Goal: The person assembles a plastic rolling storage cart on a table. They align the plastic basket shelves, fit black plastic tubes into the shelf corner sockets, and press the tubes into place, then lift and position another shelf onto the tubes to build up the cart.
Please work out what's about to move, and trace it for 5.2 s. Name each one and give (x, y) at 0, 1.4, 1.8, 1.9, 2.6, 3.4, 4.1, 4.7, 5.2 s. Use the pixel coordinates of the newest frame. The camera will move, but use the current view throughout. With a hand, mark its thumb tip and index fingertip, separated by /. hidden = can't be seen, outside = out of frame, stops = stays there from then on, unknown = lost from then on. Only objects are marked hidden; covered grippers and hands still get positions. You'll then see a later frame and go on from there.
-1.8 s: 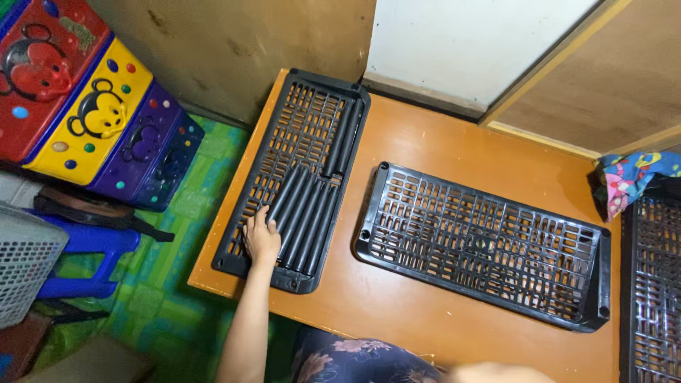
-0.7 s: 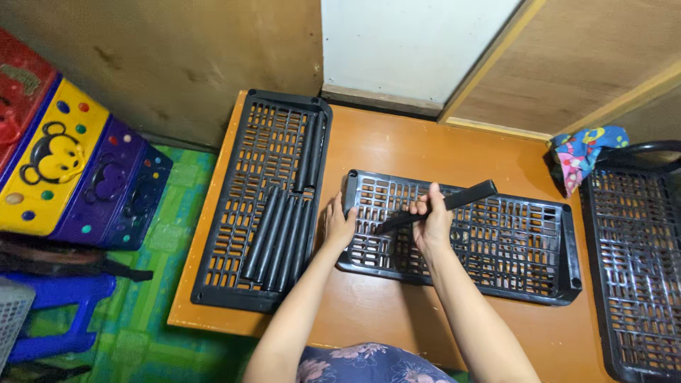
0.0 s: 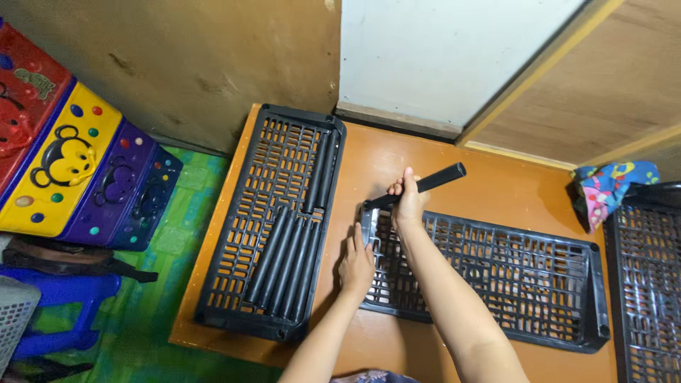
black plastic basket shelf: (481, 277) (477, 272) (477, 272) (477, 272) (477, 272) (477, 272) (477, 272) (477, 272) (467, 282)
black plastic tube: (415, 187) (381, 186) (386, 186) (385, 186) (380, 185) (374, 193) stops
black plastic tube: (328, 169) (328, 169) (328, 169) (328, 169) (328, 169) (325, 166) (333, 207) (431, 296) (608, 315)
left hand: (370, 245)/(355, 224) (405, 178)/(394, 169) (406, 169)/(391, 183) (406, 168)/(391, 182) (379, 215)/(357, 191) (367, 271)/(359, 250) (371, 270)/(357, 250) (412, 299)/(415, 277) (505, 316)/(505, 285)
right hand: (409, 169)/(409, 182) (378, 180)/(368, 185) (382, 183)/(371, 185) (382, 182)/(371, 183) (357, 186)/(362, 188) (320, 206)/(307, 192) (333, 224)/(329, 207) (423, 301)/(439, 287) (616, 294)/(606, 309)

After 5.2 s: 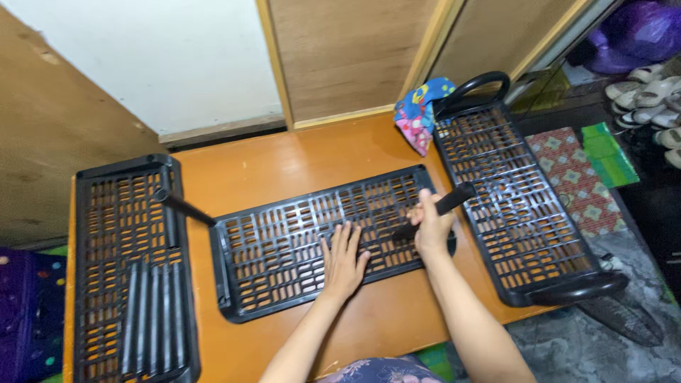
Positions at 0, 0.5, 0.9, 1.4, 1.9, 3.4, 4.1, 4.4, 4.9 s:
black plastic basket shelf: (328, 240) (335, 239) (335, 239) (337, 237) (336, 238) (338, 229) stops
black plastic tube: (434, 212) (476, 147) (460, 134) (450, 134) (439, 135) (446, 137) (445, 133) (447, 125) (441, 126)
left hand: (367, 253)/(357, 227) (374, 239)/(362, 217) (373, 239)/(362, 217) (373, 239)/(362, 216) (372, 240)/(362, 217) (461, 122)/(451, 131) (461, 117)/(451, 125) (458, 127)/(442, 114) (322, 249)/(303, 229)
right hand: (425, 193)/(425, 208) (475, 124)/(470, 142) (451, 116)/(451, 132) (431, 128)/(437, 140) (416, 137)/(424, 146) (433, 137)/(425, 132) (429, 139)/(422, 138) (431, 126)/(428, 125) (415, 128)/(422, 136)

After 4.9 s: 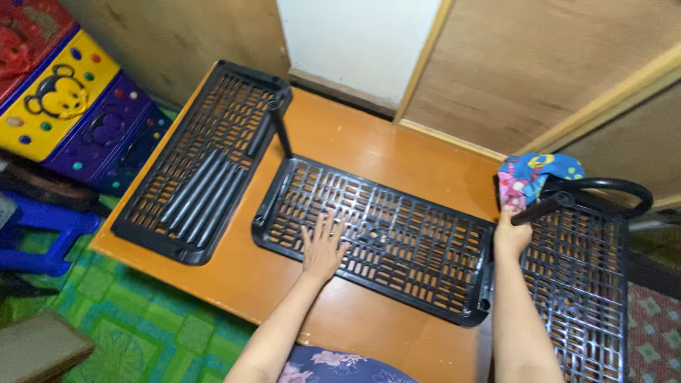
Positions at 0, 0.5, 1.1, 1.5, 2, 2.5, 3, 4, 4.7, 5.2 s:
black plastic tube: (535, 212) (521, 220) stops
black plastic tube: (187, 186) (187, 186) (192, 182) (194, 189) (291, 212) (285, 197) (262, 204) (234, 199) (228, 199) (237, 204)
left hand: (347, 246)/(343, 218) (274, 218)/(280, 209) (190, 203)/(179, 184) (192, 206)/(191, 189) (220, 180)/(245, 180) (259, 237)/(263, 209) (242, 219)/(253, 194) (241, 188)/(254, 205) (248, 198)/(255, 187) (225, 196)/(252, 185)
right hand: (505, 198)/(508, 209) (402, 239)/(417, 225) (316, 243)/(315, 234) (276, 236)/(279, 218) (274, 210)/(277, 222) (282, 181)/(279, 199) (252, 196)/(252, 207) (270, 195)/(271, 213) (277, 197)/(263, 201) (238, 204)/(244, 207)

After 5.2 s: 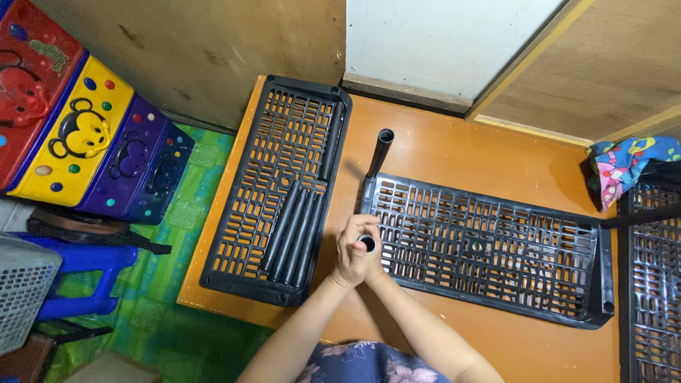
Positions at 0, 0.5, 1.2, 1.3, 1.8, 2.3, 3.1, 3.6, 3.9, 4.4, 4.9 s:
black plastic basket shelf: (484, 249) (482, 249) (481, 248) (481, 246) (483, 248) (481, 253) (481, 253) (481, 253) (481, 253) (481, 253) (466, 254)
black plastic tube: (332, 141) (332, 141) (332, 141) (332, 141) (332, 141) (332, 141) (320, 149) (292, 228) (459, 310) (678, 340) outside
left hand: (358, 241)/(372, 220) (355, 256)/(352, 239) (359, 254)/(352, 244) (357, 254)/(351, 244) (347, 253)/(351, 243) (337, 184)/(337, 167) (296, 181)/(292, 172) (207, 273)/(194, 246) (425, 322)/(415, 287) (562, 316)/(555, 279) (524, 313)/(519, 280)
right hand: (341, 236)/(346, 237) (346, 262)/(357, 230) (347, 232)/(355, 242) (347, 232)/(355, 243) (349, 231)/(357, 241) (348, 232)/(357, 243) (349, 231)/(357, 243) (393, 278)/(391, 245) (509, 306)/(489, 274) (650, 316)/(647, 329) outside/(671, 308)

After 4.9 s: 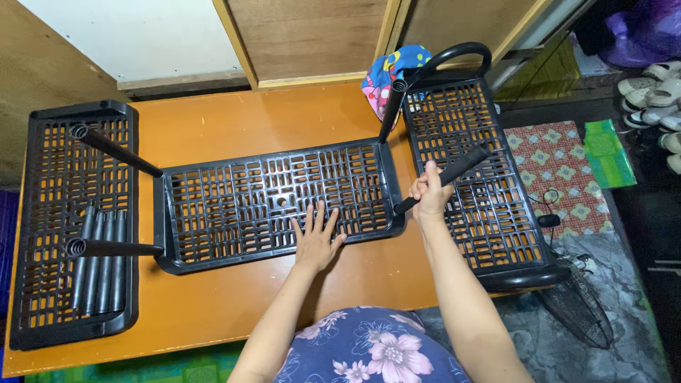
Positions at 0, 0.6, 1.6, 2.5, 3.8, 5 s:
black plastic basket shelf: (281, 204) (280, 202) (283, 193) (283, 193) (281, 195) (258, 159)
black plastic tube: (442, 180) (413, 189) (417, 193) (417, 190) (416, 186) (391, 137)
left hand: (345, 235)/(335, 208) (346, 232)/(335, 206) (442, 182)/(427, 194) (442, 178)/(425, 189) (279, 239)/(270, 225) (174, 214)/(151, 211)
right hand: (432, 163)/(428, 181) (397, 181)/(401, 197) (430, 186)/(419, 200) (429, 181)/(420, 193) (398, 176)/(400, 188) (353, 181)/(365, 175)

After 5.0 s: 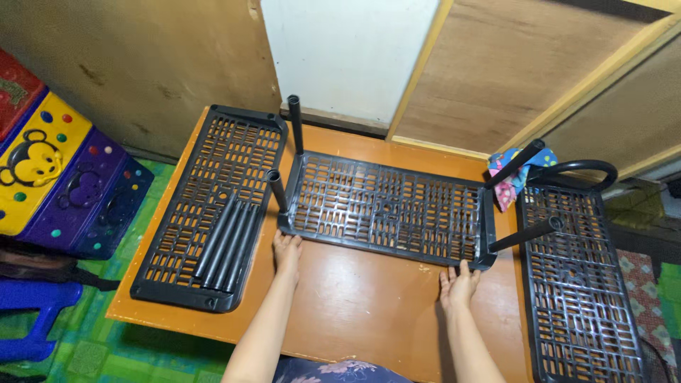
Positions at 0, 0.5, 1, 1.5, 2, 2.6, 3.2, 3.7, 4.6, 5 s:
black plastic tube: (216, 235) (216, 235) (216, 235) (222, 230) (235, 249) (466, 294) (538, 286) (544, 288) hidden hidden
left hand: (301, 231)/(278, 220) (269, 239)/(267, 227) (192, 258)/(186, 248) (193, 262)/(193, 254) (185, 272)/(186, 265) (339, 291)/(339, 262) (357, 294)/(351, 259) (365, 285)/(356, 257) (314, 281)/(311, 253) (313, 289)/(310, 259)
right hand: (464, 256)/(474, 253) (377, 255)/(382, 248) (242, 247)/(228, 238) (226, 232)/(218, 230) (251, 250)/(240, 242) (460, 309)/(477, 299) (531, 304)/(551, 289) (488, 300)/(494, 284) (229, 251)/(209, 240) (224, 248)/(218, 247)

